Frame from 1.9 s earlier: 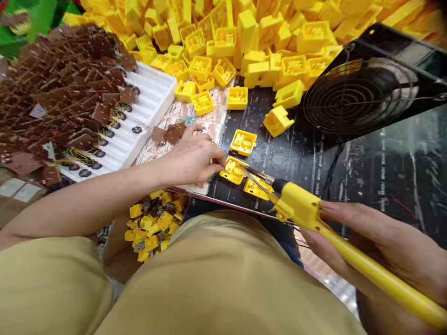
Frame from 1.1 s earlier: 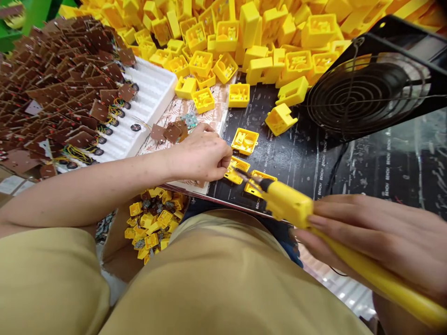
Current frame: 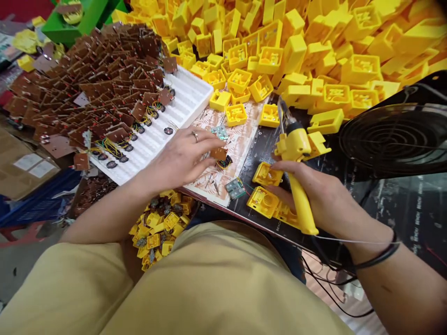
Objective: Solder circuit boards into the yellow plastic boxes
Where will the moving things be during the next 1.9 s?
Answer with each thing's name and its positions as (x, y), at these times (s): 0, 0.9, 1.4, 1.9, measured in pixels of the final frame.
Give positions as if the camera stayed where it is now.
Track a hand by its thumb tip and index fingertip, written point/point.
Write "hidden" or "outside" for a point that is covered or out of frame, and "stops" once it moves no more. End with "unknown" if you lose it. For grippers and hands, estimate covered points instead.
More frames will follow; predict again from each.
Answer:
yellow soldering gun: (293, 146) (291, 124) (315, 169) (343, 222)
left hand: (223, 163)/(230, 155) (243, 158)/(246, 159) (253, 169)/(251, 174) (251, 171)/(247, 175)
right hand: (270, 182)/(270, 166) (259, 162)/(266, 144) unknown

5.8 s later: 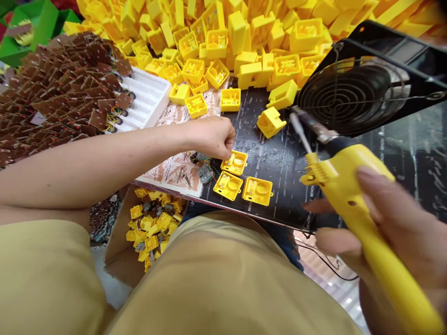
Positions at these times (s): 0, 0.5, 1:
yellow plastic box: (228, 185) (230, 185) (241, 159)
yellow plastic box: (257, 191) (257, 191) (248, 200)
left hand: (221, 156)/(223, 155) (225, 180)/(225, 167) (186, 130)/(191, 132)

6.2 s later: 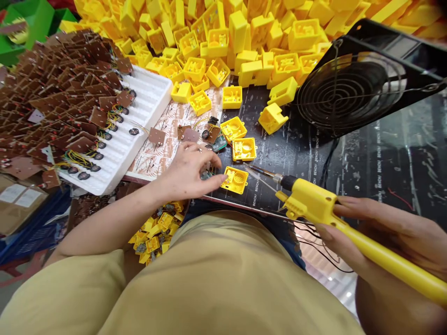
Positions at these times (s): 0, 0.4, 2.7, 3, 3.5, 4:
yellow soldering gun: (311, 203) (310, 201) hidden (297, 76) (300, 151) (291, 161)
yellow plastic box: (235, 180) (234, 180) (233, 181) (238, 182) (236, 156) (236, 156)
yellow plastic box: (272, 118) (272, 118) (272, 118) (270, 118) (266, 183) (257, 181)
left hand: (223, 174)/(219, 170) (217, 167)/(222, 170) (225, 169)/(223, 172) (228, 171)/(227, 173) (215, 128)/(214, 122) (189, 91)/(185, 106)

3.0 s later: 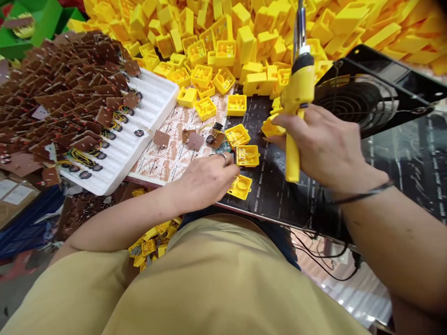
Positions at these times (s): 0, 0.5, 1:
yellow soldering gun: (299, 91) (300, 161) (292, 169)
yellow plastic box: (240, 187) (238, 162) (238, 162)
yellow plastic box: (272, 128) (268, 189) (259, 187)
left hand: (230, 176)/(229, 178) (220, 134)/(218, 128) (198, 99)/(192, 112)
right hand: (270, 133)/(272, 125) (276, 184)/(276, 177) (256, 205)/(267, 187)

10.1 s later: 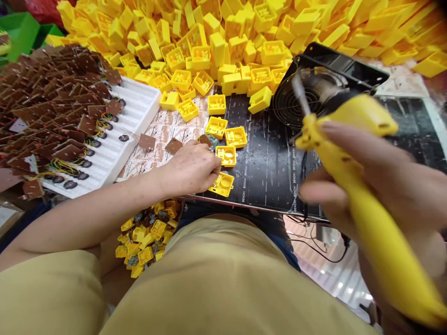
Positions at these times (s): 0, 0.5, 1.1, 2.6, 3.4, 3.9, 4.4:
yellow soldering gun: (349, 130) (240, 86) (306, 143) (247, 85) (272, 157) (274, 181) (278, 213)
yellow plastic box: (226, 156) (226, 156) (226, 156) (236, 133) stops
yellow plastic box: (222, 184) (226, 184) (236, 164) (228, 150) stops
yellow plastic box: (260, 100) (258, 138) (256, 179) (258, 177) (242, 180) (228, 180) (229, 180)
left hand: (211, 171)/(210, 177) (213, 172)/(214, 175) (224, 167)/(225, 170) (182, 157)/(183, 162) (213, 175)/(212, 178) (211, 179)/(212, 184) (212, 180)/(210, 184)
right hand: (295, 172)/(307, 131) (244, 99)/(247, 107) (266, 180)/(271, 166) (220, 143)/(225, 118) (239, 193)/(244, 175) unknown

